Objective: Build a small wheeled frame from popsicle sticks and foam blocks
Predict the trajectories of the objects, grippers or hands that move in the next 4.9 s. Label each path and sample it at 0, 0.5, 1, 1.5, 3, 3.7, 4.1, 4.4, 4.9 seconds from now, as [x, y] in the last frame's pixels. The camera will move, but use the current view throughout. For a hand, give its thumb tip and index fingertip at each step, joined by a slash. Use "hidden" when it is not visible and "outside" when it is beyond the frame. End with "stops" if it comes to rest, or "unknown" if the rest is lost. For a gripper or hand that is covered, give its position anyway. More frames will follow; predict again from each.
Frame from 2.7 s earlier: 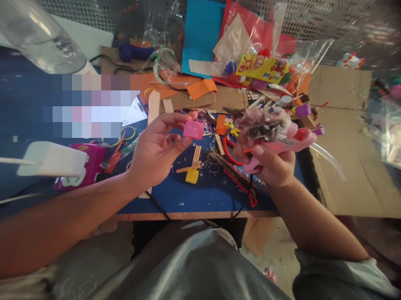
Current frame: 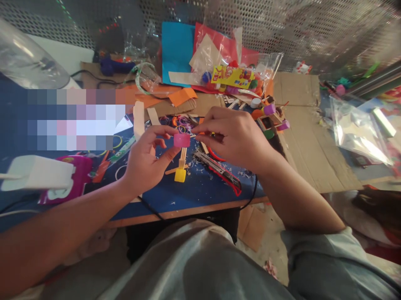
pink foam wheel: [182, 140] [182, 140] [184, 145] [184, 147] [214, 119] [211, 127] [208, 126] [204, 129] [211, 123]
popsicle stick frame with yellow foam wheel: [182, 167] [182, 167] [182, 167] [182, 167] [184, 156] [194, 159] [191, 163] [194, 164] [180, 135]
left hand: [181, 146]/[177, 134] [182, 145]/[176, 133] [183, 148]/[181, 138] [184, 150]/[183, 141] [184, 159]/[185, 162] [194, 180]/[193, 153] [194, 192]/[192, 161] [199, 193]/[195, 165] [169, 140]/[172, 129]
right hand: [199, 135]/[190, 137] [260, 91]/[250, 96] [205, 127]/[198, 125] [181, 144]/[178, 137] [217, 123]/[212, 111] [215, 129]/[205, 121] [211, 129]/[204, 120] [206, 129]/[199, 123] [212, 124]/[205, 118]

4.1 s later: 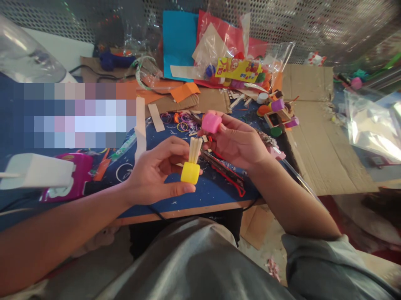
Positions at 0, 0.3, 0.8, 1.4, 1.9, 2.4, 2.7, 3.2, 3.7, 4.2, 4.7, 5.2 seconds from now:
pink foam wheel: [211, 123] [207, 126] [214, 119] [210, 129] [214, 123] [213, 139] [212, 142] [211, 143] [212, 144] [211, 145] [209, 147] [208, 148]
popsicle stick frame with yellow foam wheel: [192, 163] [195, 163] [180, 133] [167, 137] [163, 149] [159, 142] [160, 141] [162, 143] [163, 143] [163, 144] [161, 144] [160, 145]
left hand: [196, 194]/[194, 161] [201, 195]/[197, 165] [169, 138]/[173, 126] [181, 145]/[167, 133] [179, 155]/[167, 141] [175, 151]/[161, 130] [178, 158]/[163, 133] [178, 155]/[163, 134] [180, 156]/[163, 136] [179, 156]/[164, 136] [187, 164]/[163, 137] [187, 164]/[162, 137]
right hand: [215, 126]/[207, 116] [209, 126]/[202, 120] [216, 120]/[209, 114] [213, 133]/[208, 120] [212, 137]/[214, 117] [208, 150]/[210, 135] [205, 153]/[210, 139] [203, 154]/[211, 141] [203, 155]/[211, 142] [200, 158]/[217, 142] [198, 161]/[212, 145] [197, 159]/[210, 146]

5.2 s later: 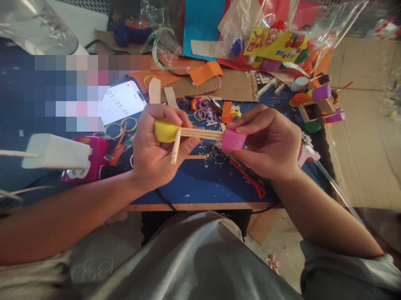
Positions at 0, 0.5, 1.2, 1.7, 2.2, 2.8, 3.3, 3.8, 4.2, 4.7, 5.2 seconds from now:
pink foam wheel: [234, 140] [234, 139] [249, 120] [251, 118] [252, 117] [249, 117] stops
popsicle stick frame with yellow foam wheel: [180, 133] [181, 134] [194, 125] [197, 116] stops
left hand: [208, 158]/[181, 124] [205, 150]/[180, 124] [194, 145]/[197, 112] [194, 132]/[184, 107] [198, 136]/[186, 111] stops
right hand: [218, 152]/[237, 138] [220, 151]/[237, 138] [234, 139]/[250, 115] [239, 136]/[253, 111] [239, 135]/[251, 113] [238, 131]/[248, 114] stops

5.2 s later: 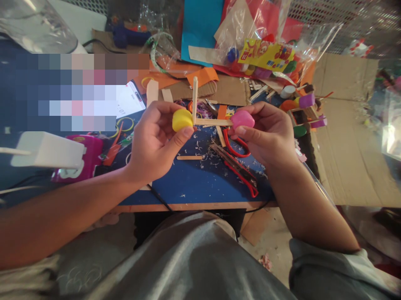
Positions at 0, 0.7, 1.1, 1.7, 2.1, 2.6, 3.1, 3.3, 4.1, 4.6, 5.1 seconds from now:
pink foam wheel: [242, 120] [244, 122] [247, 129] [248, 132] stops
popsicle stick frame with yellow foam wheel: [194, 120] [194, 119] [192, 127] stops
left hand: [193, 135]/[185, 114] [193, 139]/[181, 111] [192, 143]/[186, 114] [191, 148]/[188, 115] [190, 147]/[190, 114] [188, 144]/[185, 112] [186, 144]/[189, 112] [188, 146]/[185, 111] [187, 143]/[189, 113] stops
right hand: [233, 133]/[241, 117] [230, 138]/[245, 117] [226, 143]/[250, 126] [227, 146]/[251, 130] [227, 144]/[249, 130] [226, 146]/[250, 129] [228, 149]/[250, 128] [226, 146]/[250, 126] [227, 145]/[249, 125] [224, 146]/[250, 129] [227, 144]/[247, 124]

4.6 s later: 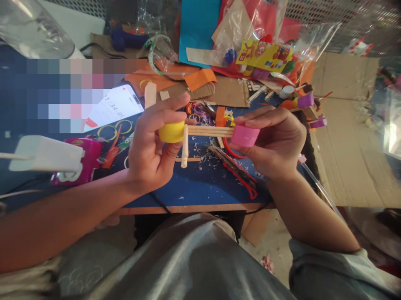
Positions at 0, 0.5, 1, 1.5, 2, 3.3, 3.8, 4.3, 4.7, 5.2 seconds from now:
pink foam wheel: [246, 136] [246, 136] [246, 136] [245, 136] [246, 136] [246, 134] [241, 126] [238, 126] [234, 130] [232, 134]
popsicle stick frame with yellow foam wheel: [187, 132] [187, 131] [187, 132] [186, 132] [186, 132] [189, 129] [190, 124] [189, 126] [185, 132] [182, 134]
left hand: [184, 146]/[185, 119] [185, 146]/[185, 118] [184, 148]/[182, 119] [184, 152]/[180, 118] [182, 149]/[180, 117] [191, 145]/[191, 116] [188, 142]/[185, 114] [193, 149]/[186, 116] [196, 146]/[186, 126] [198, 145]/[184, 132]
right hand: [221, 149]/[246, 131] [224, 147]/[243, 127] [224, 146]/[244, 128] [221, 151]/[244, 128] [223, 149]/[244, 130] [223, 149]/[243, 128] [222, 145]/[238, 121] [221, 142]/[233, 123] [217, 148]/[229, 125] [214, 153]/[228, 128]

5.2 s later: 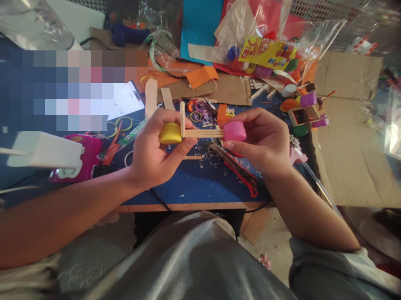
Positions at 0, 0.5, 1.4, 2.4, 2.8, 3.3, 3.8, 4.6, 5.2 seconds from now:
pink foam wheel: [234, 132] [232, 133] [232, 133] [235, 143] [236, 147] [238, 151] [235, 142] [231, 132] [231, 136]
popsicle stick frame with yellow foam wheel: [184, 132] [184, 133] [184, 132] [189, 139] [193, 145] [195, 146] [188, 135] [182, 129] [182, 133]
left hand: [201, 142]/[186, 130] [203, 144]/[187, 128] [203, 143]/[187, 127] [204, 149]/[192, 134] [202, 153]/[196, 137] [206, 158]/[196, 137] [205, 146]/[190, 131] [199, 139]/[184, 125] [201, 143]/[187, 130]
right hand: [216, 151]/[230, 126] [215, 151]/[228, 127] [216, 155]/[226, 128] [234, 141]/[227, 127] [212, 142]/[211, 143] [199, 132]/[212, 133] [274, 83]/[277, 83] [226, 140]/[223, 141] [219, 146]/[228, 151]

